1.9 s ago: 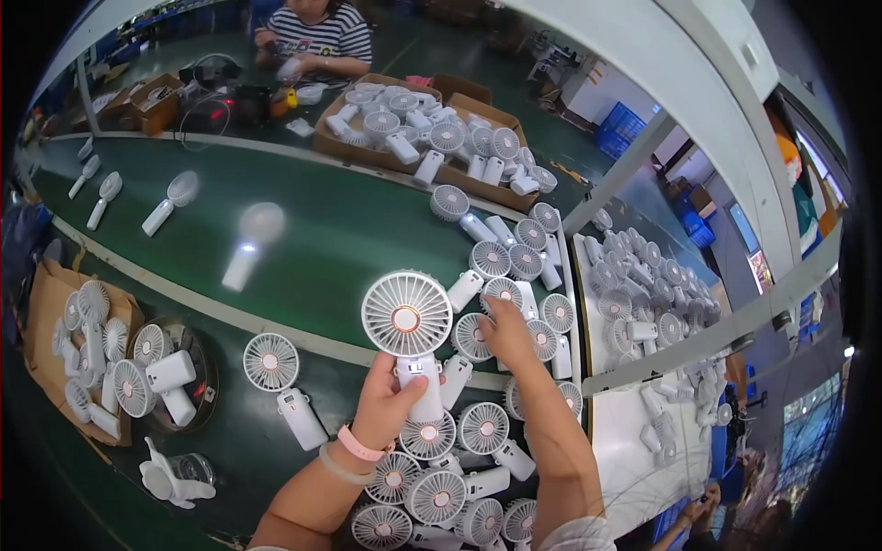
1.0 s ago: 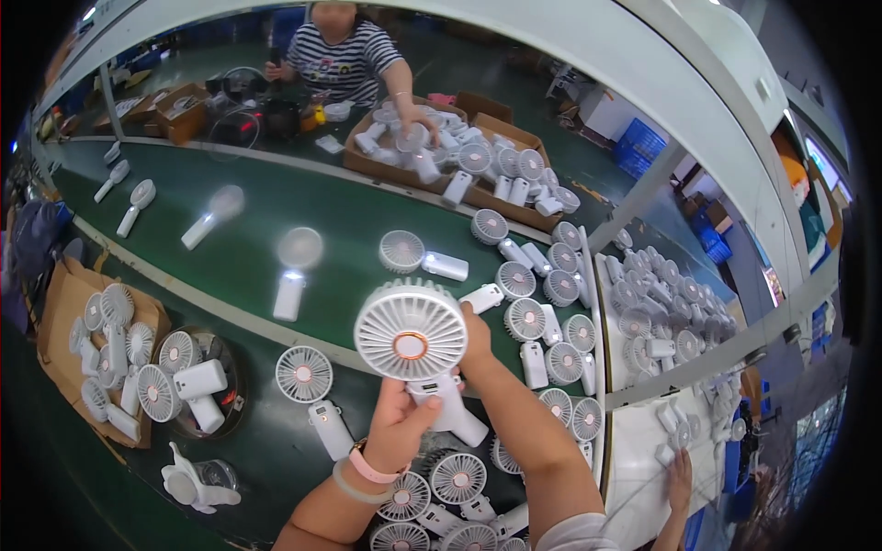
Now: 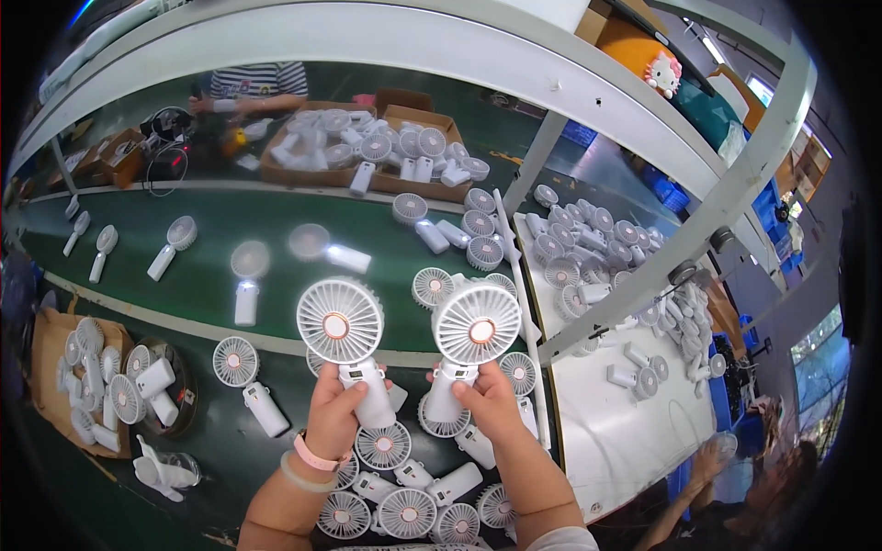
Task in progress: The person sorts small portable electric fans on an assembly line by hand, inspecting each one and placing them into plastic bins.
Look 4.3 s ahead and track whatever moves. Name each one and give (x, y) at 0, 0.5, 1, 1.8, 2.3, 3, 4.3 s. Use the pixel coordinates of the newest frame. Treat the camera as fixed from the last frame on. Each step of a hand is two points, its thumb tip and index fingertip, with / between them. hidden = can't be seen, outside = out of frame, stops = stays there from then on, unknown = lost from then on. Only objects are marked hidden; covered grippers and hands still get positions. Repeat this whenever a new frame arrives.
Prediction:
white handheld fan: (349, 347) (364, 359) (350, 355) (317, 349) (299, 360) (293, 362) (260, 361)
white handheld fan: (469, 347) (463, 352) (459, 357) (347, 338) (330, 350) (319, 353) (274, 350)
white handheld fan: (433, 291) (433, 291) (433, 291) (415, 301) (436, 336) (421, 324) (395, 315)
left hand: (363, 386)/(361, 349) (373, 390)/(376, 360) (344, 375)/(369, 356) (305, 369)/(353, 347) (282, 379)/(349, 359) (280, 375)/(339, 362) (250, 375)/(302, 353)
right hand: (451, 388)/(449, 355) (446, 389)/(448, 357) (442, 396)/(443, 362) (432, 328)/(440, 297) (425, 372)/(421, 347) (420, 365)/(410, 345) (404, 327)/(391, 324)

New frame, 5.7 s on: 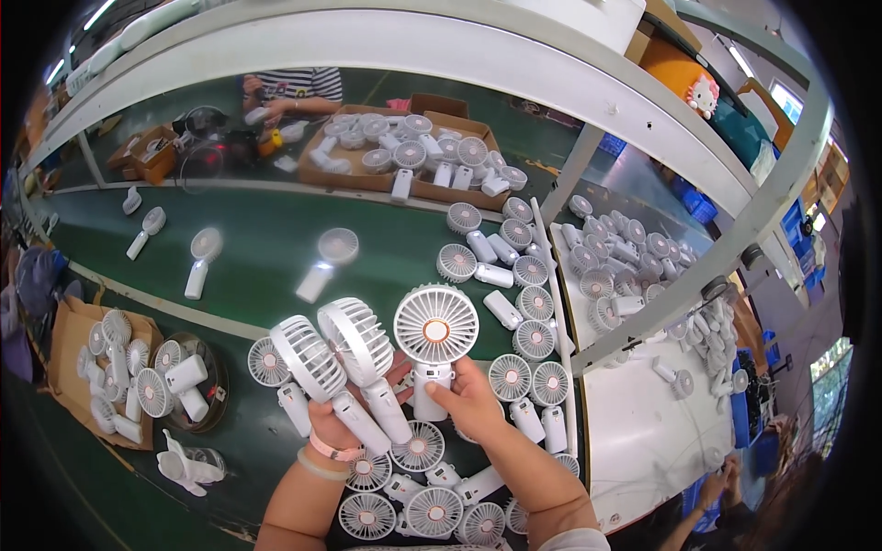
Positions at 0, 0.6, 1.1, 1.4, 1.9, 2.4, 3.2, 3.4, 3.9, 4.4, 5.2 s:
white handheld fan: (325, 383) (349, 390) (450, 375) (429, 382) (574, 417) (659, 400) hidden hidden hidden hidden hidden
white handheld fan: (367, 366) (384, 365) (433, 342) (465, 375) (595, 409) (672, 391) hidden hidden hidden hidden hidden
white handheld fan: (434, 350) (422, 340) (409, 337) (499, 387) (618, 420) (678, 407) hidden hidden hidden hidden hidden
white handheld fan: (328, 262) (328, 262) (328, 262) (328, 262) (328, 262) (328, 262) (389, 254) (335, 276) (229, 372) (281, 356) (310, 310)
white handheld fan: (522, 328) (522, 328) (522, 328) (522, 328) (522, 328) (522, 328) (490, 317) (448, 345) (473, 418) (475, 432) (468, 308)
left hand: (326, 381)/(378, 346) (354, 414)/(380, 361) (438, 414)/(420, 361) (392, 461)/(365, 400) (308, 436)/(282, 414) (351, 360)/(318, 323) (395, 276)/(391, 276) (366, 294)/(364, 285) (355, 354)/(344, 324) (388, 385)/(374, 341) (373, 372)/(361, 338)
right hand: (428, 389)/(431, 353) (421, 374)/(425, 345) (423, 420)/(424, 369) (524, 404)/(449, 391) (598, 453)/(591, 431) (651, 402)/(671, 396) (463, 327)/(460, 293) (459, 379)/(458, 353) (521, 424)/(518, 427) (490, 465)/(501, 426) (490, 333)/(451, 320)

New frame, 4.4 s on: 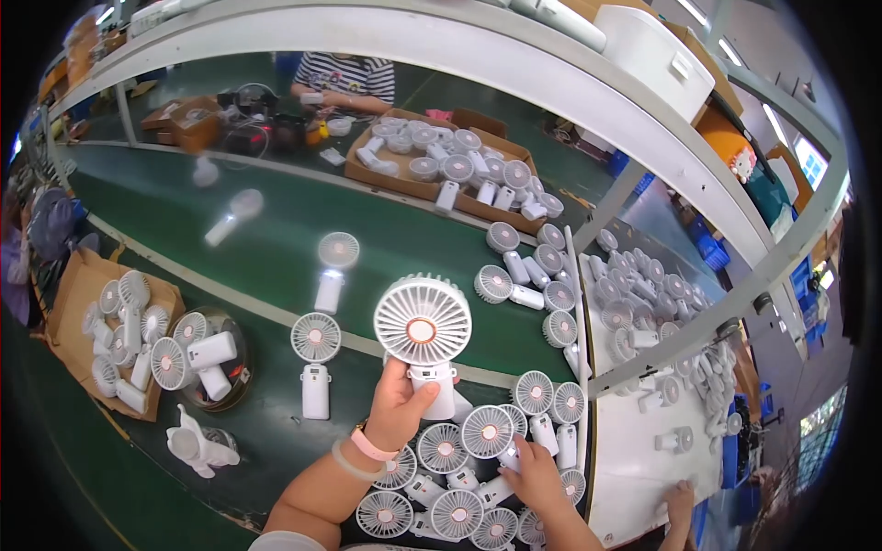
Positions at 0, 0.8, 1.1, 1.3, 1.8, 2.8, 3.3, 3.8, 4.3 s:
white handheld fan: (426, 344) (418, 311) (416, 312) (430, 318) (436, 323) (441, 315) (435, 317) (422, 316) (420, 330)
white handheld fan: (498, 442) (517, 315) (500, 328) (507, 329) (507, 332) (451, 320) (449, 318) (442, 315) (446, 323)
white handheld fan: (566, 342) (566, 342) (566, 342) (566, 342) (566, 342) (509, 329) (527, 325) (503, 335) (508, 341)
left hand: (438, 386)/(429, 343) (423, 373)/(412, 338) (409, 370)/(408, 339) (412, 370)/(416, 345) (408, 370)/(429, 352) (400, 364)/(430, 347) (383, 360)/(428, 342) (384, 362)/(428, 343) (401, 381)/(447, 364)
right hand: (505, 475)/(521, 438) (533, 348)/(497, 333) (494, 369)/(493, 344) (491, 373)/(493, 345) (492, 374)/(493, 351) (510, 362)/(522, 337) (550, 362)/(506, 340) (497, 374)/(492, 353) (490, 386)/(499, 349)

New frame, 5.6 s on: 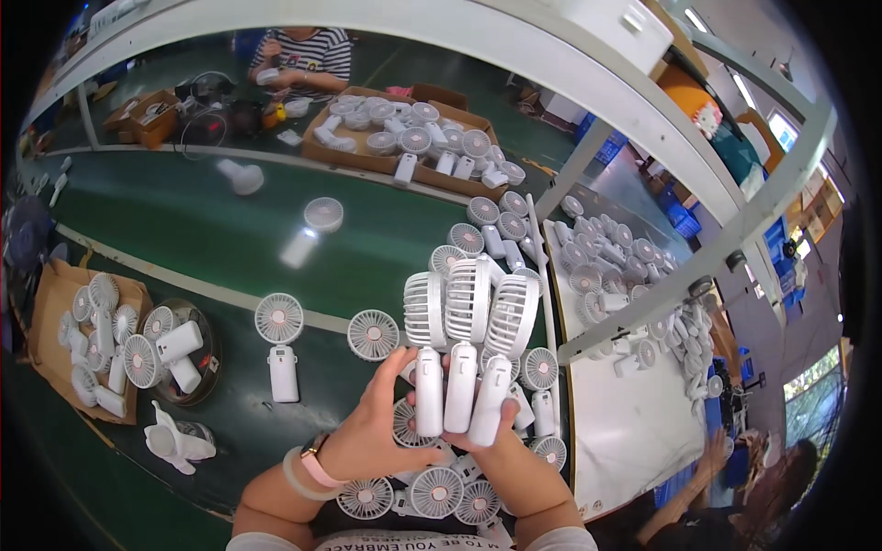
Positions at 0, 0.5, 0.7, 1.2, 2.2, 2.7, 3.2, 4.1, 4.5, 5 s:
white handheld fan: (427, 347) (459, 378) (487, 383) (628, 415) (633, 409) stops
white handheld fan: (466, 339) (504, 371) (523, 380) (640, 419) (649, 418) stops
white handheld fan: (504, 351) (583, 401) (591, 394) (652, 423) (645, 420) (645, 420) (645, 420) hidden hidden hidden
white handheld fan: (314, 229) (314, 229) (314, 229) (342, 234) (428, 318) (404, 310) (400, 315) (367, 337) (388, 307) (368, 296)
white handheld fan: (448, 262) (448, 262) (448, 262) (448, 262) (501, 297) (484, 304) (495, 281) (469, 289) (461, 291) (472, 305)
left hand: (438, 453)/(406, 350) (467, 461)/(477, 416) (466, 452)/(485, 424) (343, 261)/(324, 248) (434, 363)/(432, 323) (426, 353)/(421, 314) (424, 355)/(415, 316) (405, 378)/(406, 342) (408, 349)/(396, 314) (396, 335)/(377, 304)
right hand: (521, 403)/(445, 359) (543, 404)/(470, 381) (546, 427)/(507, 396) (610, 445)/(633, 435) (504, 317)/(510, 298) (497, 323)/(497, 292) (517, 301)/(475, 287) (508, 307)/(456, 291) (496, 303)/(450, 294) (465, 331)/(465, 299)

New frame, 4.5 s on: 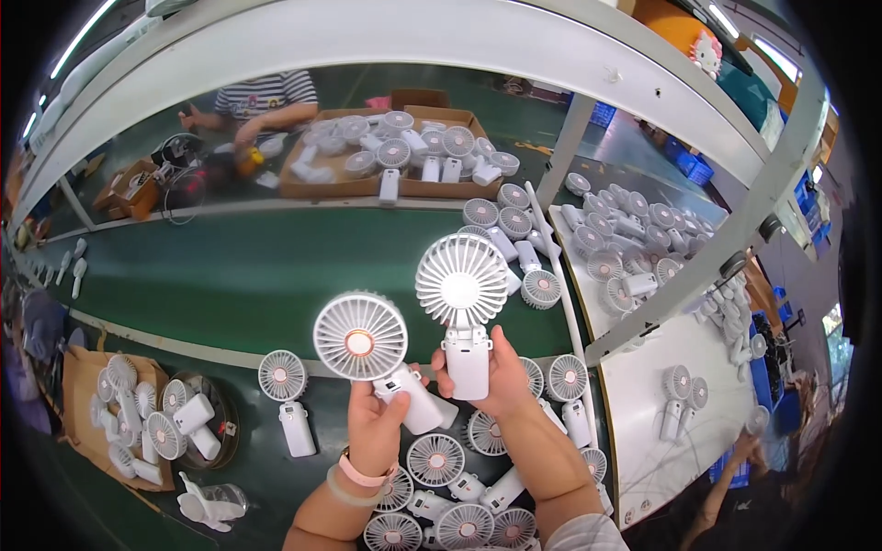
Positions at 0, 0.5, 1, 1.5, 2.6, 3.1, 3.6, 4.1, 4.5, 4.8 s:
white handheld fan: (375, 358) (344, 349) (323, 363) (330, 359) (292, 357) (300, 369) (323, 362) (418, 426) (570, 477) (629, 507)
white handheld fan: (464, 311) (444, 330) (407, 341) (419, 339) (306, 339) (308, 355) (338, 346) (466, 420) (646, 488) (631, 525)
white handheld fan: (485, 251) (485, 251) (485, 251) (485, 251) (481, 289) (492, 326) (497, 325) (569, 377) (612, 414) (603, 435)
left hand: (407, 395)/(391, 359) (393, 382)/(369, 350) (421, 400)/(409, 383) (421, 408)/(408, 377) (381, 406)/(388, 357) (391, 414)/(400, 362) (397, 418)/(409, 361) (451, 468)/(464, 390) (528, 508)/(552, 456) (572, 531)/(578, 474)
right hand: (499, 324)/(446, 325) (464, 367)/(463, 328) (469, 371)/(469, 330) (476, 368)/(478, 327) (497, 355)/(467, 308) (484, 371)/(478, 336) (485, 369)/(486, 329) (544, 419)/(554, 374) (575, 456)/(588, 414) (612, 505)/(594, 454)

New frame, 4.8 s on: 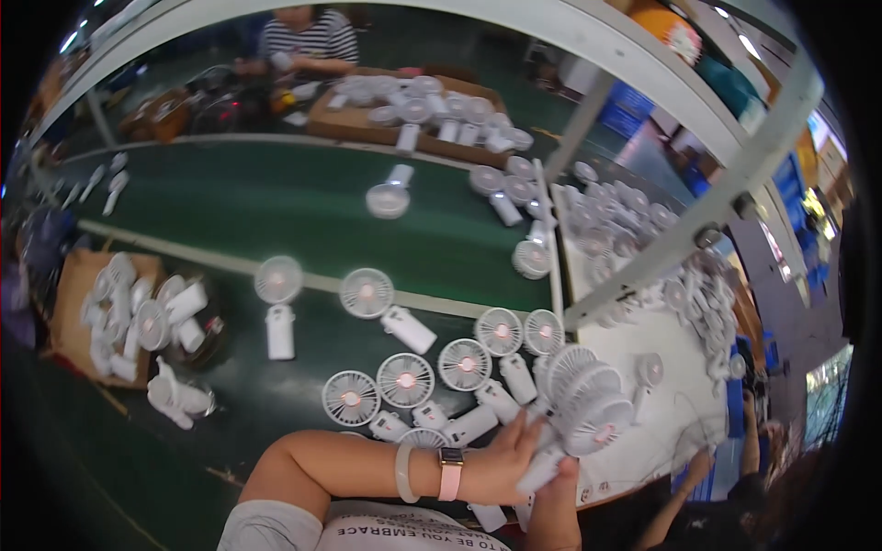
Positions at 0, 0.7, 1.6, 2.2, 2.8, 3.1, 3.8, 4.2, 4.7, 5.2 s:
white handheld fan: (582, 433) (653, 369) hidden hidden hidden hidden hidden hidden hidden hidden
white handheld fan: (579, 402) (657, 353) hidden hidden hidden hidden hidden hidden hidden hidden
white handheld fan: (562, 382) (643, 342) hidden hidden hidden hidden hidden hidden hidden hidden
white handheld fan: (280, 304) (284, 297) (366, 251) (374, 256) (364, 250) (352, 249) (333, 248) (338, 246) (360, 248) (370, 253)
white handheld fan: (533, 252) (533, 252) (513, 252) (424, 261) (439, 224) (443, 226) (440, 240) (447, 242) (416, 250) (416, 251)
left hand: (523, 481)/(534, 418) (278, 325)/(277, 309) (380, 285)/(377, 263) (390, 292)/(386, 262) (384, 287)/(379, 256) (371, 279)/(366, 257) (383, 289)/(371, 273) (381, 292)/(371, 267) (381, 296)/(389, 263) (391, 302)/(395, 268)
right hand: (566, 457)/(552, 406) (628, 356)/(630, 351) (487, 277)/(502, 248) (437, 286)/(437, 257) (456, 264)/(427, 237) (464, 245)/(429, 238) (434, 270)/(434, 249) (432, 276)/(436, 251) (417, 278)/(417, 263) (414, 278)/(417, 259)

